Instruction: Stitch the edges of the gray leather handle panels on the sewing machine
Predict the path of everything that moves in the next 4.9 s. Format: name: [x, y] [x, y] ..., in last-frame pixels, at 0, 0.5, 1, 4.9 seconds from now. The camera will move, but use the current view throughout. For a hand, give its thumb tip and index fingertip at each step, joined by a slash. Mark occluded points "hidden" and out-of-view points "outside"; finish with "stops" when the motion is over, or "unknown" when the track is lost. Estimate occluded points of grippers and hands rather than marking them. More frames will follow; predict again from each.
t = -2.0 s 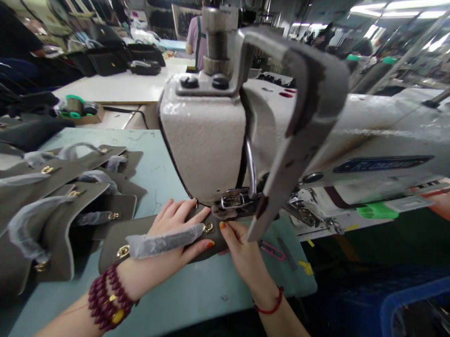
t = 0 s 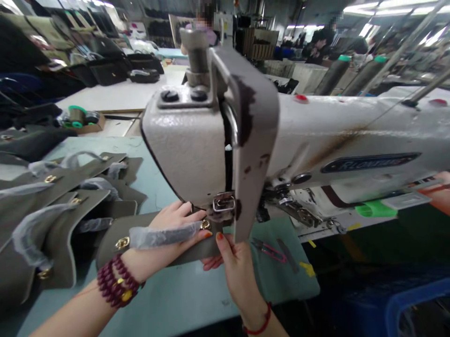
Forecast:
gray leather panel with plastic-wrapped handle: [162, 240] [169, 229] [165, 223] [211, 277]
right hand: [219, 230]/[208, 251] [218, 219]/[214, 246] [215, 214]/[206, 231] [216, 224]/[222, 242]

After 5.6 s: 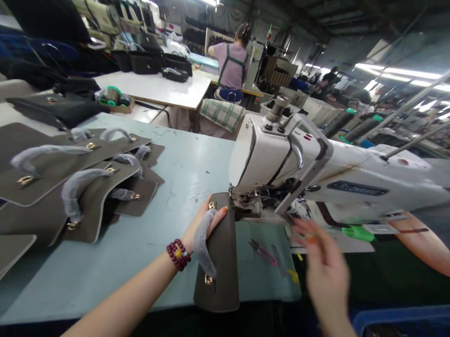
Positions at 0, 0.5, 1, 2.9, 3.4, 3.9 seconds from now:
gray leather panel with plastic-wrapped handle: [218, 253] [218, 248] [180, 271] outside [172, 301] [183, 296]
left hand: [228, 207]/[223, 193] [226, 205]/[221, 191] [189, 223]/[183, 211] [153, 294]/[168, 289] [99, 300]/[125, 288] [125, 317]/[155, 291]

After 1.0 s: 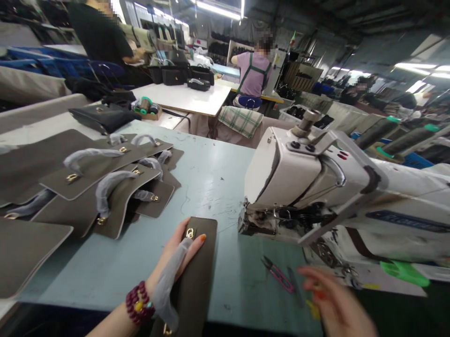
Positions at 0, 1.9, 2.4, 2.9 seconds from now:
gray leather panel with plastic-wrapped handle: [188, 283] outside [178, 315] [189, 316]
left hand: [201, 232]/[196, 218] [160, 308]/[176, 303] [114, 300]/[137, 290] [132, 329]/[162, 303]
right hand: [307, 287]/[299, 273] [202, 297]/[203, 279] [249, 305]/[240, 311] unknown

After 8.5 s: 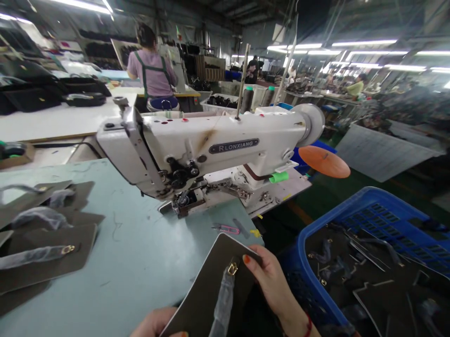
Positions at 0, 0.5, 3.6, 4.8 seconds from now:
gray leather panel with plastic-wrapped handle: [218, 295] [183, 295] [154, 275] [184, 309]
right hand: [245, 255]/[240, 258] [236, 262]/[232, 258] [219, 258]/[215, 251] [171, 323]/[176, 331]

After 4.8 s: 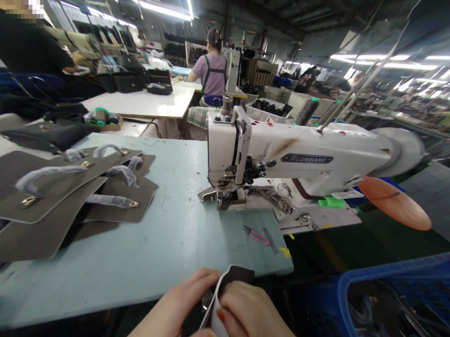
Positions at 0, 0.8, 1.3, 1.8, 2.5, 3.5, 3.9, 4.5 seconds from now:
gray leather panel with plastic-wrapped handle: [225, 301] [218, 326] [207, 326] [191, 316] [196, 330] stops
right hand: [218, 310]/[216, 319] outside outside/[253, 331] [230, 302]/[221, 313] [227, 308]/[218, 320] [213, 298]/[206, 304] [206, 291]/[200, 300] [209, 289]/[201, 300]

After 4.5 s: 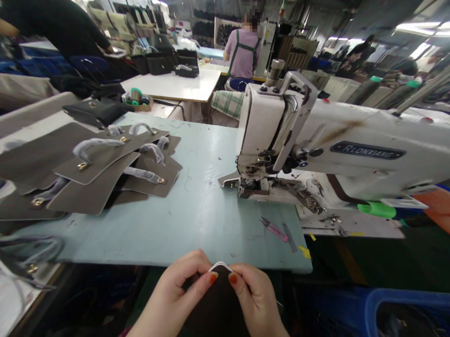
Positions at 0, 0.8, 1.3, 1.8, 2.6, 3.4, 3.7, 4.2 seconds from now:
gray leather panel with plastic-wrapped handle: [217, 307] [213, 298] [188, 236] [204, 235] [227, 177] [227, 183] [229, 184] [229, 180]
left hand: [214, 272]/[211, 290] [202, 272]/[202, 294] [182, 275]/[193, 259] [203, 261]/[212, 257] [233, 189]/[233, 194] [235, 182]/[236, 183] [239, 181]/[240, 182] [237, 188]/[236, 189]
right hand: [230, 273]/[220, 280] [224, 258]/[224, 275] [241, 251]/[230, 251] [223, 256]/[218, 270] [236, 196]/[231, 211] [241, 186]/[229, 199] stops

